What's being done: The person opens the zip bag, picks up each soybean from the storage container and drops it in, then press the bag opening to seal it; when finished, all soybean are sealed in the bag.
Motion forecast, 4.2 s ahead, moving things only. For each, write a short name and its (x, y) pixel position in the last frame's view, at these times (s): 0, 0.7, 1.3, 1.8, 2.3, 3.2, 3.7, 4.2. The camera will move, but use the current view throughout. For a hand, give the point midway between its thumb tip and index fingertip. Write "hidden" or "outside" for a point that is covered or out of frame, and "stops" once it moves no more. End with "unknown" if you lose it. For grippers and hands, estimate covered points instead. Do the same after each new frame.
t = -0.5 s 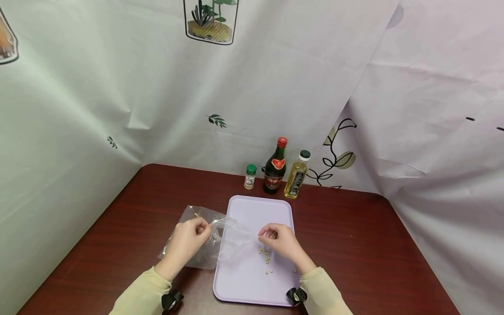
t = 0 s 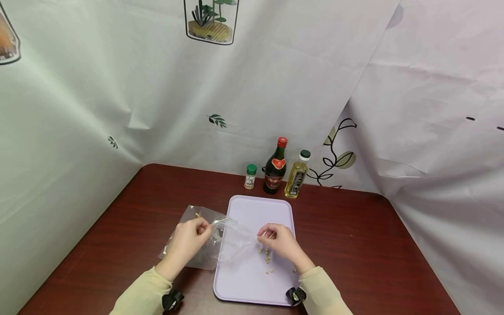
soybean: (266, 250) (266, 250) (266, 250) (266, 250) (266, 249) (266, 250) (265, 241) (259, 237)
right hand: (255, 241) (262, 246) (264, 254) (264, 255) (264, 251) (264, 254) (264, 245) (256, 241)

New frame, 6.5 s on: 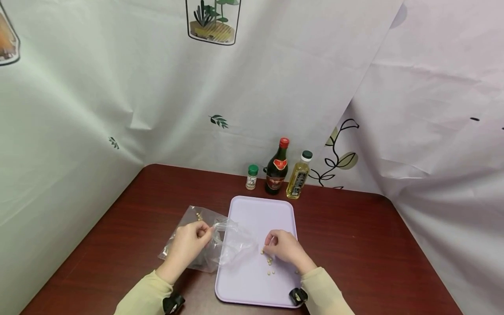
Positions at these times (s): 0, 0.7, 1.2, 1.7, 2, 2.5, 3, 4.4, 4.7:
soybean: (263, 250) (263, 250) (263, 250) (263, 250) (263, 250) (263, 250) (262, 250) (258, 241) hidden

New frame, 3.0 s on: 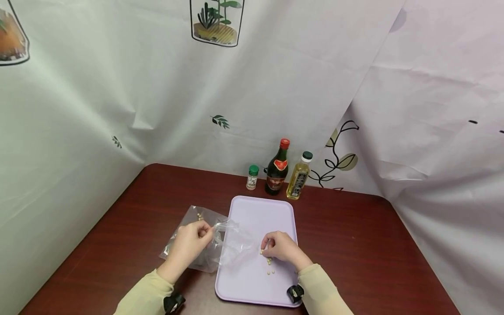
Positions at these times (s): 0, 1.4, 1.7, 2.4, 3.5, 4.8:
soybean: (261, 253) (261, 253) (261, 253) (261, 253) (262, 241) hidden
right hand: (260, 256) (256, 245) (258, 245) (263, 255) (259, 245) (259, 244)

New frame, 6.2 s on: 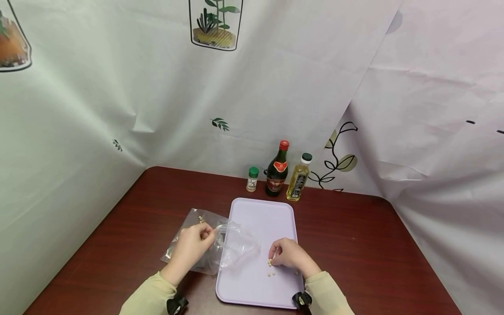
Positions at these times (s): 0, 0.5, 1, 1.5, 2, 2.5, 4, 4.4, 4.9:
soybean: (271, 259) (269, 252) (265, 244) (261, 242) hidden hidden hidden hidden hidden
soybean: (269, 262) (269, 262) (269, 262) (269, 262) (269, 262) (269, 262) (268, 261) (265, 245) (258, 244)
right hand: (270, 265) (268, 256) (263, 249) (259, 247) (260, 248) (264, 255) (268, 263) (263, 250) (256, 249)

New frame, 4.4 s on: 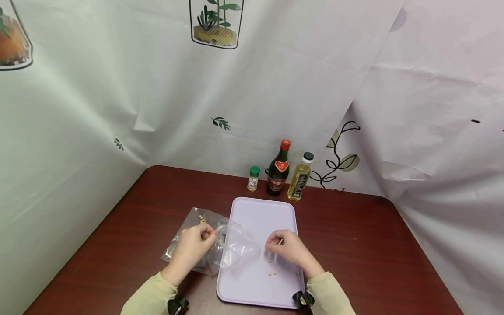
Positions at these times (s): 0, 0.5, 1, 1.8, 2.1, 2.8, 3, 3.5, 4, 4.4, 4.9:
soybean: (270, 263) (270, 263) (270, 263) (270, 263) (270, 263) (268, 259) (267, 254) (262, 246) (260, 244) hidden hidden
right hand: (264, 250) (256, 249) (260, 249) (267, 264) (267, 265) (267, 259) (266, 255) (260, 249) (258, 249) (260, 250) (269, 260)

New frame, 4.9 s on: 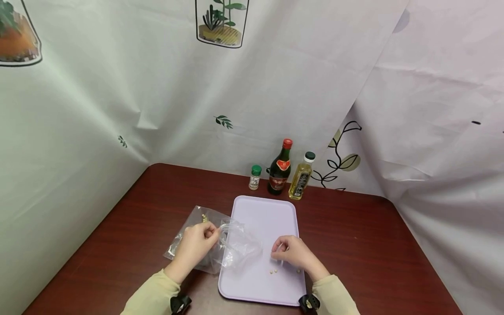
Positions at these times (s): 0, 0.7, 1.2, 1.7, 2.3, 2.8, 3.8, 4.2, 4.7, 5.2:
soybean: (276, 271) (276, 271) (275, 269) (271, 252) (263, 243) (263, 243) hidden hidden hidden hidden
right hand: (270, 258) (275, 276) (274, 272) (269, 256) (261, 248) (261, 247) (265, 267) (268, 274) stops

